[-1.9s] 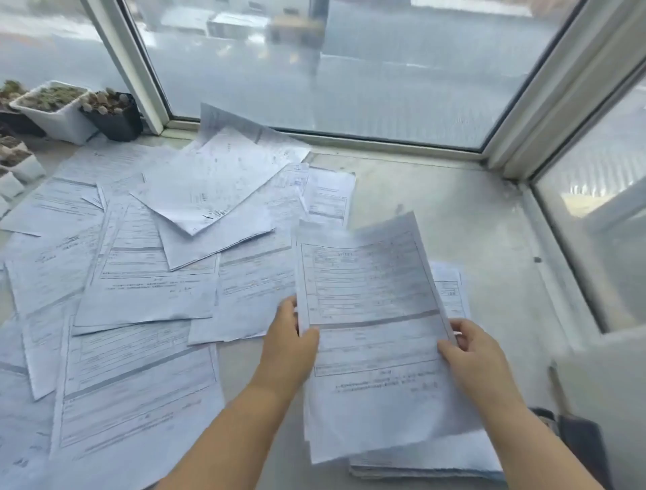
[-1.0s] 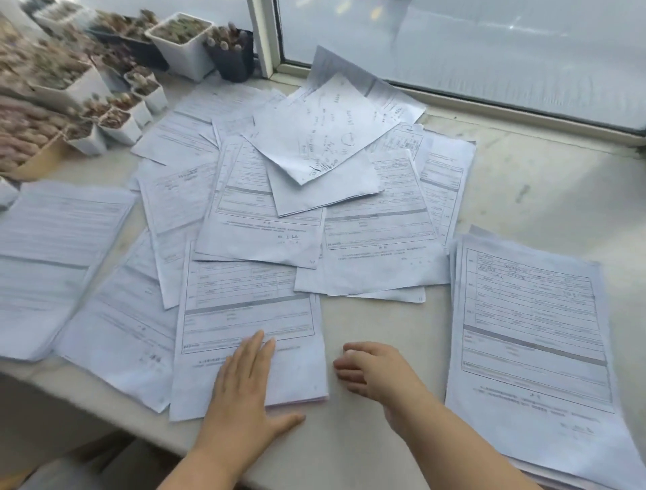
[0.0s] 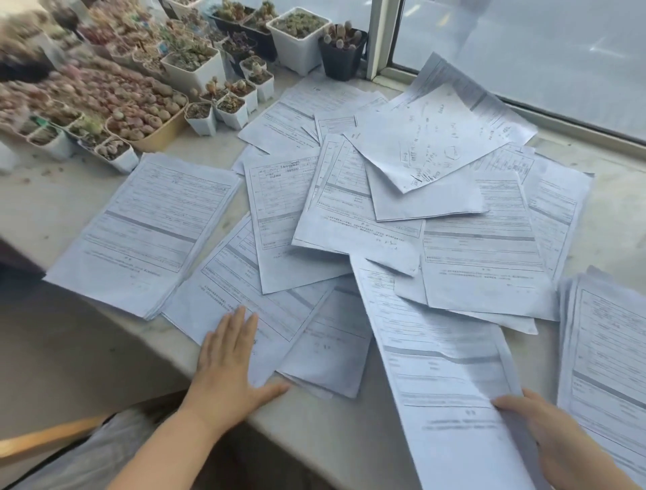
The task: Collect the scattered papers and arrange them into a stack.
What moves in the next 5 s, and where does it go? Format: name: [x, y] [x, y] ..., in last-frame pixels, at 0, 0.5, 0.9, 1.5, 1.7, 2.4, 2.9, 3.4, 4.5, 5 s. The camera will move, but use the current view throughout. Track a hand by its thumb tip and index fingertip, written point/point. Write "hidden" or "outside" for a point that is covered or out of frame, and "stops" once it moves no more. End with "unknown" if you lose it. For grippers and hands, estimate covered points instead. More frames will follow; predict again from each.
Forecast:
thin bunch of printed forms: [449, 379] [443, 396] [468, 417] hidden hidden hidden hidden hidden hidden hidden
printed form sheet: [237, 298] [237, 288] [354, 399] [453, 323] [499, 298] [489, 312] hidden hidden hidden hidden
thin bunch of printed forms: [353, 207] [353, 207] [353, 207] [353, 207] [353, 207] [327, 191] [481, 302] [556, 323] hidden hidden
printed form sheet: [283, 222] [283, 222] [283, 222] [283, 222] [283, 222] [283, 222] [283, 222] [305, 219] [503, 345] [482, 352]
thin bunch of printed forms: [331, 338] [331, 338] [331, 338] [331, 338] [331, 338] [331, 338] [331, 338] [331, 338] [329, 290] [331, 282]
left hand: [289, 382]/[253, 312] [234, 351]/[247, 327] [428, 479]/[454, 464] outside/[428, 432] [359, 327]/[344, 293] [283, 219]/[278, 215] [409, 322]/[414, 315] [337, 261]/[316, 230] [382, 385]/[318, 308] [310, 345]/[323, 308]
right hand: [488, 408]/[480, 401] [490, 441]/[484, 426] [472, 448]/[452, 433] [513, 397]/[502, 396] [552, 354]/[542, 358] [534, 342]/[526, 326] [531, 300]/[497, 308] [586, 355]/[576, 344] [537, 371]/[528, 359] [519, 377]/[506, 361]

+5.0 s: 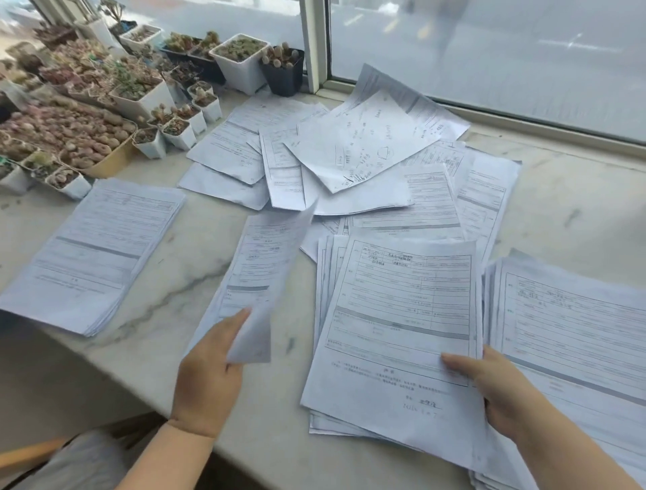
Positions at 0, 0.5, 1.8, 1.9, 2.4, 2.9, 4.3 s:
thin bunch of printed forms: [252, 283] [399, 341] [591, 391] stops
thin bunch of printed forms: [419, 207] [419, 207] [419, 207] [405, 238] [410, 263] [401, 291] [410, 355]
papers with handwritten scribbles: [361, 141] [361, 141] [361, 141] [361, 141] [361, 141] [361, 141] [375, 243]
left hand: [230, 344]/[245, 309] [384, 385]/[371, 332] [452, 322]/[433, 262] [437, 314]/[413, 252] [373, 309]/[396, 293] [366, 207]/[367, 164] [372, 299]/[369, 279]
right hand: [440, 361]/[431, 347] [441, 347]/[433, 341] [572, 365]/[575, 341] [500, 349]/[501, 329] [505, 280]/[455, 296] [428, 313]/[429, 296] [425, 342]/[418, 325]

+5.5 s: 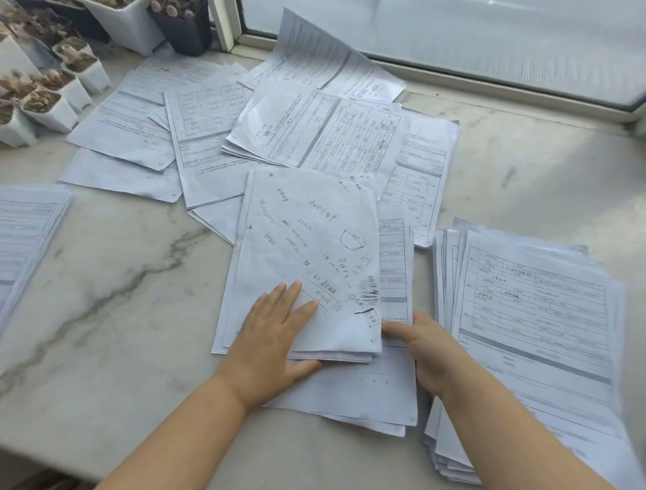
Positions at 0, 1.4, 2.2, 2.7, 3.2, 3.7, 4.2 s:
papers with handwritten scribbles: [308, 263] [415, 241] [525, 326] stops
thin bunch of printed forms: [217, 219] [217, 219] [217, 219] [270, 204] [271, 193] [277, 209] [340, 236]
left hand: [320, 357]/[316, 303] [347, 268]/[357, 254] [335, 277]/[303, 222] [281, 263]/[276, 245] [257, 244]/[281, 227] [278, 272]/[287, 252] [271, 171]/[265, 120]
right hand: [368, 324]/[364, 307] [487, 274]/[489, 258] [414, 273]/[410, 266] [313, 217]/[312, 220] [343, 224]/[338, 234] [312, 213]/[303, 216] [363, 288]/[361, 281]

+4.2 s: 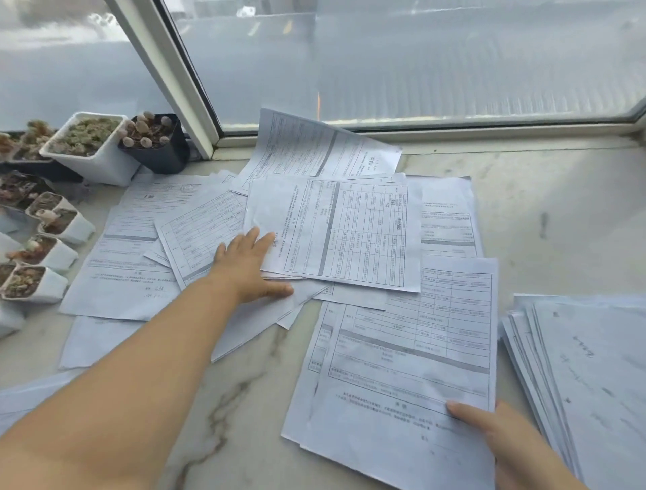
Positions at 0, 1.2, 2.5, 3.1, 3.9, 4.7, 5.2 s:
thin bunch of printed forms: [404, 364] outside hidden hidden hidden hidden hidden
thin bunch of printed forms: [333, 232] [415, 375] hidden hidden hidden hidden hidden
thin bunch of printed forms: [212, 258] [212, 258] [403, 394] [421, 366] outside [621, 393] [621, 393]
thin bunch of printed forms: [447, 220] [447, 220] [447, 220] [447, 220] [447, 220] [433, 247] [424, 306]
left hand: [292, 285]/[269, 227] [301, 328]/[261, 279] [345, 465]/[321, 417] [349, 443]/[355, 458] [587, 442]/[570, 415] [415, 327]/[428, 308] [378, 252]/[352, 205]
right hand: [443, 413]/[433, 397] [447, 435]/[441, 421] [484, 446]/[458, 406] [499, 422]/[489, 391] outside [519, 335]/[474, 353] [458, 341]/[451, 328]

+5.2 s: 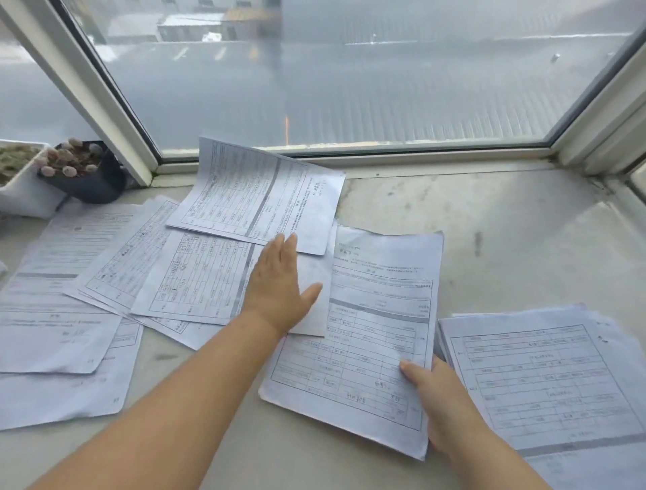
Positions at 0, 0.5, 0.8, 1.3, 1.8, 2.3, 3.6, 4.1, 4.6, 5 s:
thin bunch of printed forms: [363, 333] [364, 332] [374, 337] [400, 355] [433, 372] [449, 384] [422, 393] [424, 387] [405, 419] outside
printed form with curled corner: [259, 197] [257, 197] [249, 259] [323, 315] [356, 448] [346, 409] outside outside [92, 480] outside
printed form sheet: [217, 283] [217, 283] [243, 344] [235, 368] outside outside hidden hidden hidden hidden
thin bunch of printed forms: [123, 263] [123, 263] [123, 263] [129, 336] outside outside stops
left hand: [319, 279]/[292, 232] [279, 232]/[284, 232] [288, 284]/[303, 249] [359, 465]/[357, 402] outside [285, 406]/[263, 336] outside outside/[211, 479] outside outside/[282, 452]
right hand: [400, 367]/[392, 354] [400, 365]/[389, 351] [399, 366]/[388, 353] [400, 384]/[388, 377] [463, 450]/[448, 452] [455, 424]/[440, 415] [463, 415]/[448, 411] [462, 415]/[447, 410] [462, 434]/[442, 426] outside

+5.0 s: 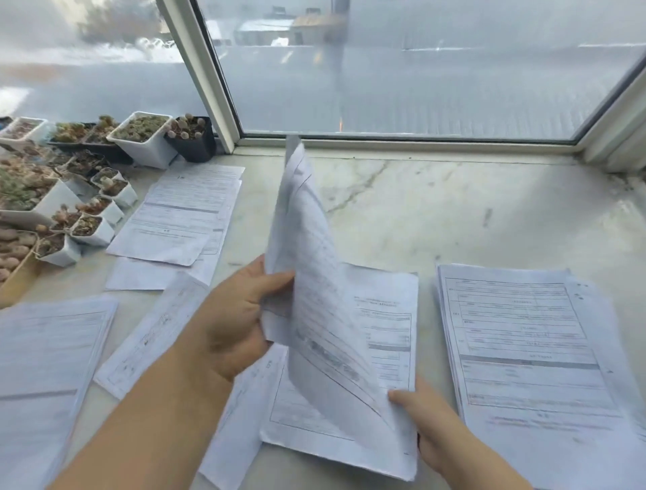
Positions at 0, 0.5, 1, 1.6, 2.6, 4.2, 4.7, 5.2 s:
thin bunch of printed forms: [363, 364] [391, 361] [393, 230] [334, 326] hidden hidden hidden hidden
printed form with curled corner: [323, 303] [343, 372] [341, 328] [320, 334] [367, 299] hidden hidden hidden
thin bunch of printed forms: [182, 364] [182, 364] [182, 364] [182, 364] [221, 386] [319, 338] hidden hidden
left hand: [295, 278]/[315, 257] [275, 395]/[290, 375] [332, 376]/[319, 361] [235, 344]/[237, 337] [196, 397]/[142, 365] [240, 310]/[226, 297] unknown
right hand: [376, 394]/[361, 373] [402, 357]/[376, 369] [371, 361]/[363, 341] [423, 325]/[408, 302] [398, 335]/[399, 336] [358, 344]/[366, 344] unknown

